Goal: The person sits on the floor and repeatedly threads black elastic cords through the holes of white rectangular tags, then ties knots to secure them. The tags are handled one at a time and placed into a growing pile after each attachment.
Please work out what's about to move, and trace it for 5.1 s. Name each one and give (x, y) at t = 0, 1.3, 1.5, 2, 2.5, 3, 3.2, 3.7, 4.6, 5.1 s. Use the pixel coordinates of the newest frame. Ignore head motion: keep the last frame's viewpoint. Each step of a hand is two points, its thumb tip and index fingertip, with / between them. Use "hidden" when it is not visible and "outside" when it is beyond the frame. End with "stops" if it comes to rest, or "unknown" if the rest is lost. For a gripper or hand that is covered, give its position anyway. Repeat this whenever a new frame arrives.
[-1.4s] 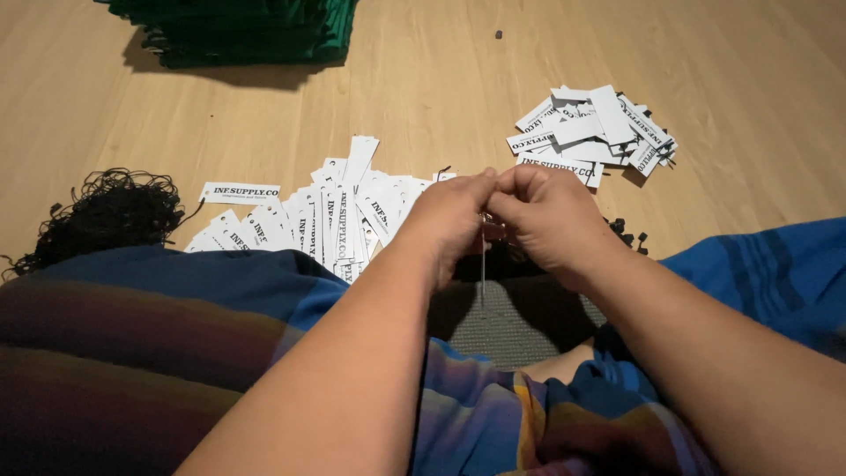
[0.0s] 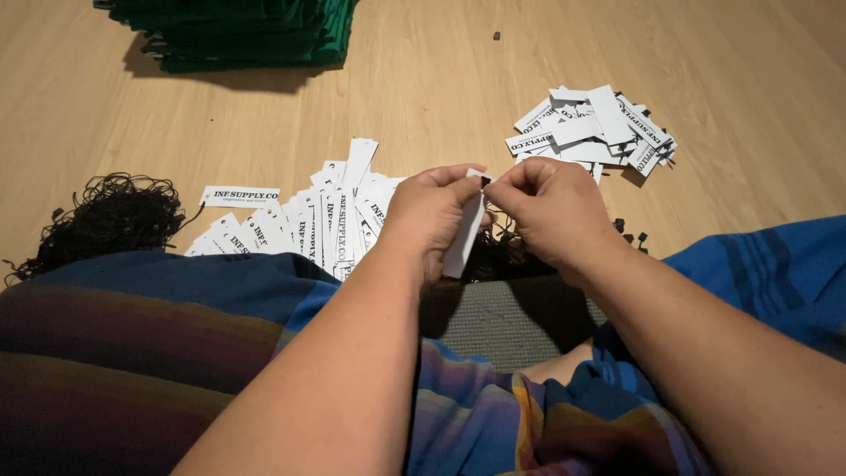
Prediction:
white rectangular tag: (465, 227) (459, 230) (460, 234) (464, 241) (468, 248) (498, 245) (509, 236) (466, 219) (445, 200) (608, 122)
black elastic cord: (484, 182) (477, 191) (480, 198) (477, 197) (474, 196) (470, 196) (483, 191) (445, 179) (408, 173) (640, 110)
left hand: (484, 182)/(484, 175) (479, 174)/(477, 177) (482, 193)/(480, 190) (483, 211)/(486, 203) (477, 183)/(476, 197) (475, 187)/(464, 192) (483, 194)/(477, 190) (435, 181)/(437, 187) (412, 192)/(403, 188) (400, 241)/(385, 226)
right hand: (495, 198)/(491, 204) (489, 197)/(485, 202) (496, 195)/(491, 197) (486, 188)/(487, 196) (479, 194)/(480, 193) (482, 180)/(489, 190) (497, 186)/(497, 192) (475, 222)/(476, 235) (487, 230)/(487, 239) (526, 221)/(533, 206)

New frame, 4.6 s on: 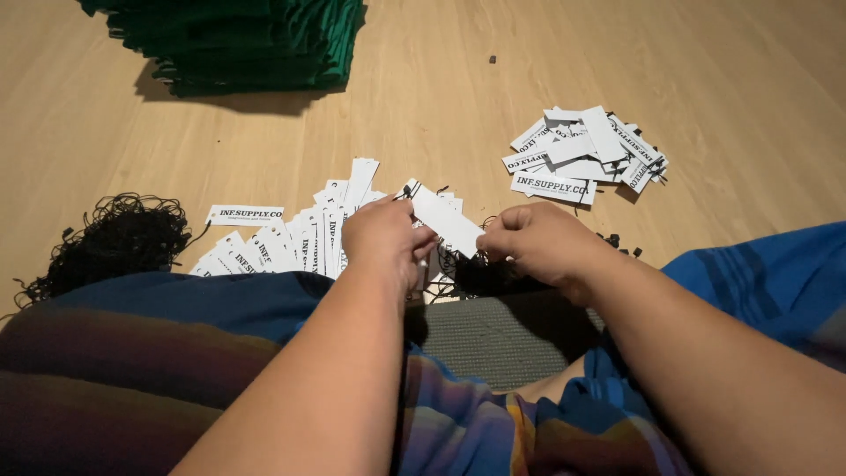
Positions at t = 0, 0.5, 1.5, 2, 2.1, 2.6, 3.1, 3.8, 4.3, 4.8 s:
white rectangular tag: (443, 218) (596, 143) stops
black elastic cord: (407, 192) (629, 131) hidden hidden hidden hidden hidden hidden hidden hidden
black elastic cord: hidden hidden (471, 238) (477, 213) (478, 221) (493, 211) (505, 194) (476, 221) (489, 219) (484, 233)
left hand: (411, 210)/(402, 206) (399, 258)/(384, 243) (447, 254)/(451, 241) (455, 203)/(463, 212) (457, 207)/(468, 216) (473, 223)/(476, 226) (448, 223)/(447, 230) (468, 229)/(476, 233) (396, 251)/(367, 235) (438, 270)/(395, 249)
right hand: (483, 247)/(483, 255) (522, 237)/(529, 222) (481, 218)/(476, 225) (499, 229)/(499, 231) (496, 249)/(500, 240) (509, 209)/(502, 205) (564, 168)/(554, 167) (478, 228)/(473, 223) (501, 223)/(497, 223) (493, 243)/(489, 247)

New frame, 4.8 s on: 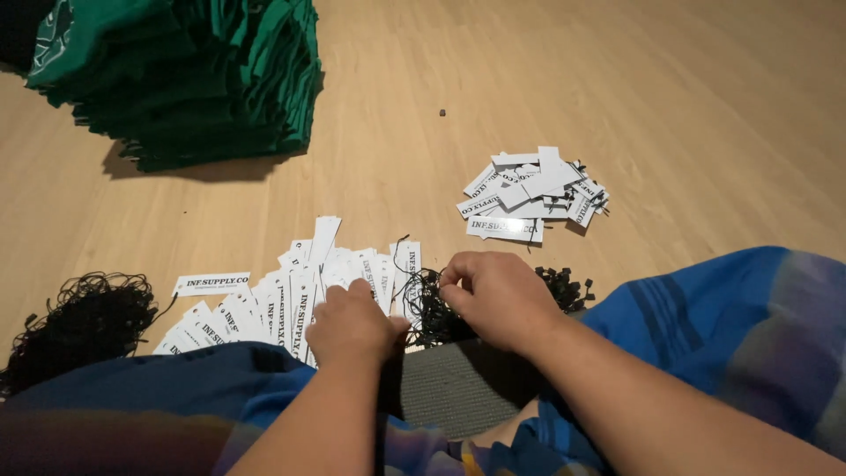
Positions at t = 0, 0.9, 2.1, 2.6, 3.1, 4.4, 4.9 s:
white rectangular tag: (379, 280) (377, 285) (429, 262) (432, 317) (422, 299) (435, 269) (433, 289)
black elastic cord: (440, 282) (443, 274) (460, 249) (432, 273) (448, 265) (445, 247) (444, 252)
left hand: (405, 318)/(362, 301) (351, 310)/(353, 314) (427, 278)/(423, 285) (454, 307)/(460, 302) (435, 288)/(440, 275) (439, 248)/(439, 250) (441, 257)/(435, 251)
right hand: (448, 291)/(447, 294) (452, 293)/(449, 299) (462, 257)/(465, 257) (445, 285)/(443, 284) (458, 270)/(454, 271) (448, 256)/(444, 255) (446, 262)/(445, 260)

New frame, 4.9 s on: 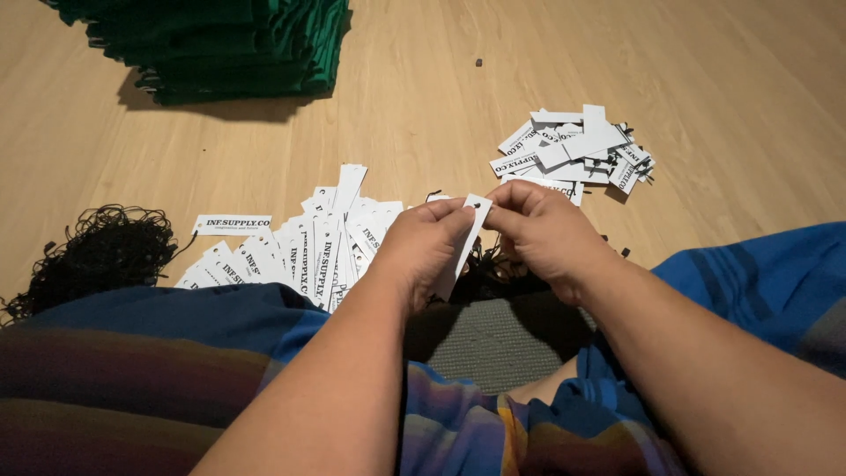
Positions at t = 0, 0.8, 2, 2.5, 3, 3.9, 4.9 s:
white rectangular tag: (463, 246) (488, 271) hidden (481, 228) (470, 231) (478, 234) (459, 230)
black elastic cord: (478, 208) (481, 222) (484, 222) (479, 231) (469, 231) (496, 176) (471, 214)
left hand: (476, 212)/(466, 207) (472, 228)/(484, 218) (489, 232)/(487, 218) (478, 230)/(481, 215) (473, 220)/(460, 202) (496, 223)/(488, 189) (466, 221)/(459, 211)
right hand: (482, 217)/(480, 215) (496, 221)/(493, 227) (486, 233)/(490, 247) (482, 234)/(490, 247) (476, 231)/(478, 230) (498, 186)/(493, 191) (480, 226)/(477, 231)

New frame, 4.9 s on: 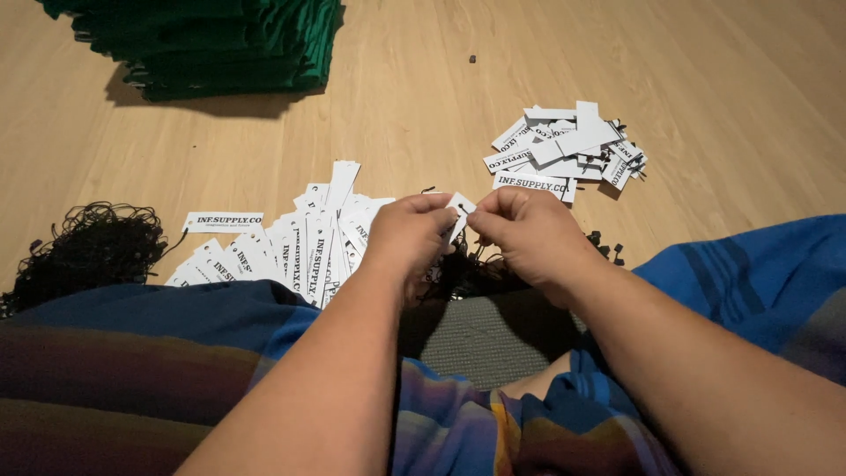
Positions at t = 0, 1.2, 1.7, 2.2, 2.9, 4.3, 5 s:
white rectangular tag: (452, 227) (451, 244) (450, 232) (445, 260) (450, 274) (449, 245) (447, 242)
left hand: (460, 218)/(452, 208) (466, 201)/(471, 207) (460, 197)/(467, 206) (462, 205)/(464, 225) (481, 199)/(488, 217) (459, 198)/(464, 208) (437, 182)/(460, 199)
right hand: (473, 224)/(470, 228) (484, 210)/(477, 210) (464, 218)/(461, 223) (471, 228)/(474, 236) (457, 224)/(458, 231) (473, 217)/(472, 222) (471, 208)/(469, 210)

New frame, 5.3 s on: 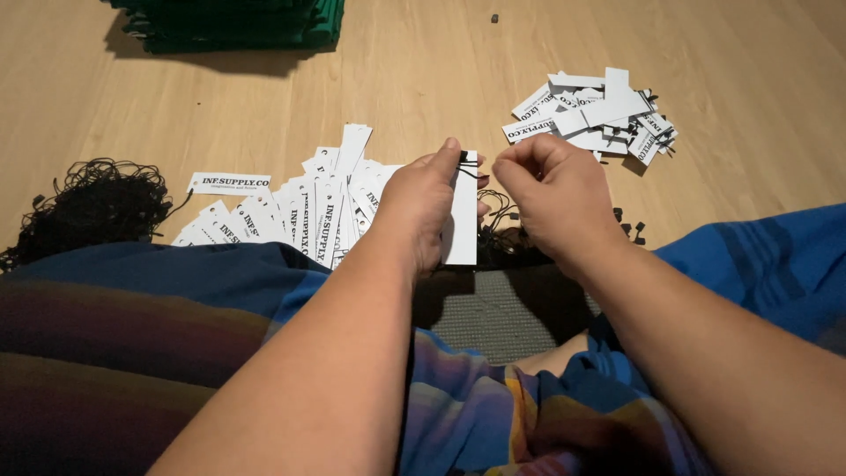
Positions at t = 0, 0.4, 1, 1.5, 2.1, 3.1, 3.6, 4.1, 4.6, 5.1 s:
white rectangular tag: (463, 209) (465, 211) (447, 196) (605, 117) stops
black elastic cord: (471, 165) (477, 161) (437, 149) (646, 93) hidden hidden hidden hidden hidden hidden
white rectangular tag: hidden hidden hidden hidden hidden (441, 185) (444, 197) (405, 214) (459, 212) (474, 221)
black elastic cord: hidden hidden hidden hidden (477, 196) (474, 194) (475, 186) (504, 155) (508, 158) hidden
left hand: (459, 142)/(482, 161) (476, 140)/(490, 162) (457, 151)/(459, 159) (402, 205)/(367, 205) (383, 234)/(385, 230) (467, 183)/(459, 170) (476, 179)/(460, 172) (411, 203)/(397, 195) (461, 196)/(474, 187) (483, 188)/(488, 172)
right hand: (497, 168)/(494, 168) (498, 172)/(491, 177) (469, 193)/(485, 202) (530, 193)/(529, 193) (488, 195)/(487, 200) (491, 192)/(484, 193) (492, 191)/(484, 190) (556, 110)/(546, 128) (500, 166)/(497, 138) (487, 183)/(486, 174)

